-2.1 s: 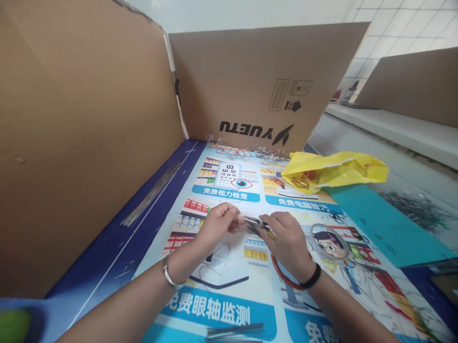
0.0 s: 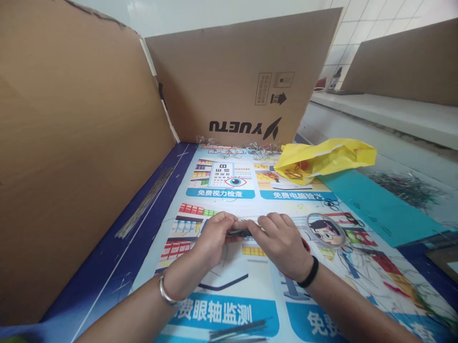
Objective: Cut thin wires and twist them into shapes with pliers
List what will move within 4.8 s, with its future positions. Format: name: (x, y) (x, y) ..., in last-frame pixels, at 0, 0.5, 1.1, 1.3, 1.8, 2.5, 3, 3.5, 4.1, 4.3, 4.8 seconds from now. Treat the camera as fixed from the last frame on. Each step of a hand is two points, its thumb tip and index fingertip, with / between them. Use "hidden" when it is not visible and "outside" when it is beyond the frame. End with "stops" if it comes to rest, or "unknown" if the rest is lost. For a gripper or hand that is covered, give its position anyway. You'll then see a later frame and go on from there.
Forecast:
thin silver wire: (237, 225) (239, 218) (243, 222) (240, 220) (235, 217) (235, 214) (233, 215) (242, 221) (246, 224) stops
left hand: (238, 217)/(236, 222) (240, 212)/(239, 220) (242, 220)/(243, 227) (238, 214)/(241, 221) (235, 214)/(237, 215) (234, 216)/(234, 218) (227, 214)/(230, 218) (235, 219)/(241, 223) (244, 224)/(246, 229) (244, 224)/(246, 230) (240, 225)/(244, 231)
right hand: (255, 229)/(250, 223) (254, 232)/(253, 230) (249, 240)/(251, 236) (248, 237)/(250, 233) (252, 228)/(254, 229) (254, 226)/(257, 227) (253, 227)/(257, 229) (250, 226)/(247, 226) (253, 226)/(250, 231) (254, 223)/(252, 224) (253, 227)/(245, 229)

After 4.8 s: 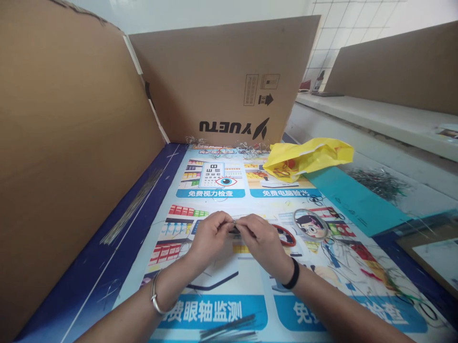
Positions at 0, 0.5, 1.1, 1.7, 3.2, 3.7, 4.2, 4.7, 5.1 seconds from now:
yellow-handled pliers: (236, 232) (236, 230) (235, 230) (235, 230) (235, 231) (249, 231) (246, 229) (239, 222) (246, 217)
thin silver wire: (234, 223) (234, 223) (234, 224) (234, 224) (234, 224) (202, 202) (198, 202) hidden hidden
left hand: (229, 224)/(233, 230) (228, 224)/(234, 228) (229, 226)/(233, 231) (232, 222)/(232, 227) (234, 226)/(233, 228) (201, 206)/(202, 208) (197, 208)/(197, 209) (205, 232)/(206, 237) (207, 240)/(209, 245)
right hand: (241, 225)/(234, 227) (241, 225)/(236, 229) (241, 227)/(237, 233) (238, 225)/(238, 229) (237, 226)/(238, 230) (248, 242)/(244, 229) (254, 235)/(246, 228) (242, 229)/(238, 217) (247, 222)/(242, 213)

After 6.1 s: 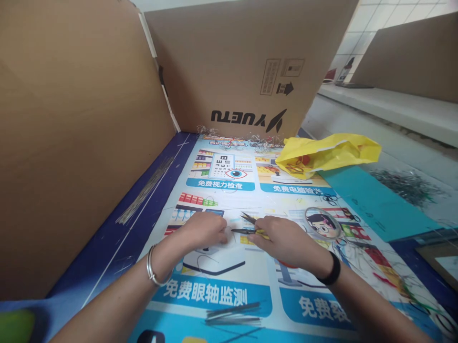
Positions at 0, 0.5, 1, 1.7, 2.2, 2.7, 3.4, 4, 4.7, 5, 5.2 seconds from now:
yellow-handled pliers: (258, 225) (256, 221) (250, 213) (248, 216) (247, 216) (248, 218) (249, 218) (248, 220) (254, 219) (253, 215) (248, 218)
bundle of short dark wires: (243, 232) (240, 218) (242, 214) hidden hidden hidden hidden hidden hidden (245, 218) hidden
thin silver wire: (229, 229) (233, 215) (224, 204) (229, 209) stops
left hand: (224, 238)/(218, 239) (232, 216)/(232, 217) (223, 193)/(223, 201) (226, 198)/(227, 205) (228, 202)/(228, 207) (229, 202)/(229, 209) (230, 201)/(228, 210) (230, 205)/(230, 214) (230, 199)/(234, 207) (229, 200)/(232, 207) (233, 202)/(234, 210)
right hand: (252, 234)/(259, 236) (249, 222)/(254, 229) (249, 220)/(249, 212) (252, 222)/(249, 212) (252, 222)/(248, 211) (254, 223)/(249, 213) (249, 226)/(250, 215) (248, 227)/(249, 222) (252, 222)/(253, 219) (252, 220)/(252, 211) (249, 225)/(248, 214)

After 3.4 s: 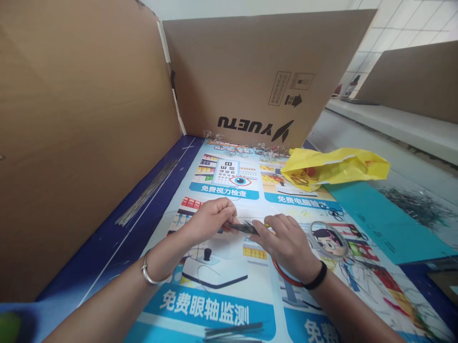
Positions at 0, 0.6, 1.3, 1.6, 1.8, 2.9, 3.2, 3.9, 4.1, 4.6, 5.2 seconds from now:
yellow-handled pliers: (254, 229) (253, 231) (259, 230) (258, 226) (253, 229) (248, 233) stops
left hand: (237, 210)/(234, 219) (236, 214)/(235, 223) (237, 208)/(240, 216) (235, 208)/(237, 216) (239, 211)/(239, 219) (242, 216)/(243, 224) (242, 218)/(244, 225) (241, 218)/(243, 226) (241, 218)/(243, 225) (239, 215)/(240, 223) (237, 214)/(242, 220)

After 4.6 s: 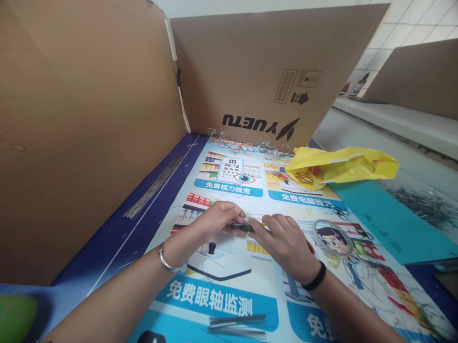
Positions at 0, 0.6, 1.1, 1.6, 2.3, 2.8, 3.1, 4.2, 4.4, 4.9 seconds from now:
yellow-handled pliers: (250, 227) (251, 225) (253, 226) (262, 220) (258, 225) stops
bundle of short dark wires: hidden hidden (243, 229) (254, 224) hidden hidden hidden hidden hidden hidden
thin silver wire: (245, 217) (245, 216) (246, 218) (236, 205) (237, 211) (235, 210) (217, 192) hidden hidden hidden
left hand: (244, 210)/(245, 218) (242, 209)/(247, 216) (244, 215)/(249, 224) (234, 203)/(238, 207) (239, 206)/(239, 210) (236, 204)/(235, 208) (216, 194)/(216, 198) (196, 216)/(198, 218) (196, 215)/(199, 218) (211, 212)/(210, 218)
right hand: (256, 234)/(251, 222) (253, 234)/(254, 224) (251, 237)/(252, 230) (260, 226)/(259, 217) (256, 227)/(256, 223) stops

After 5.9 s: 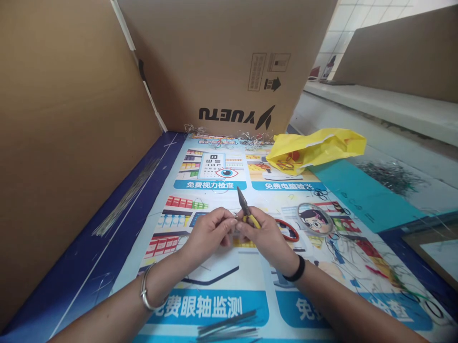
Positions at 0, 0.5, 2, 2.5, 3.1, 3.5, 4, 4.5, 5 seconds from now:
yellow-handled pliers: (248, 212) (246, 214) (243, 216) (243, 216) (242, 216) (241, 219) (244, 220) (239, 218) (241, 217)
thin silver wire: (236, 220) (234, 222) (220, 210) (220, 210) (219, 209) (221, 211) (222, 212) (218, 211) (215, 213)
left hand: (235, 219)/(235, 226) (234, 219)/(233, 227) (216, 202)/(214, 207) (218, 204)/(215, 207) (216, 199)/(212, 207) (217, 200)/(213, 206) (218, 202)/(216, 208) (219, 203)/(213, 210) (216, 201)/(212, 208)
right hand: (236, 224)/(239, 222) (234, 225)/(238, 223) (251, 217)/(243, 210) (252, 218)/(243, 211) (247, 220)/(244, 213) (243, 225)/(245, 216) (243, 225)/(247, 222) (244, 221)/(241, 213) (247, 218)/(242, 211)

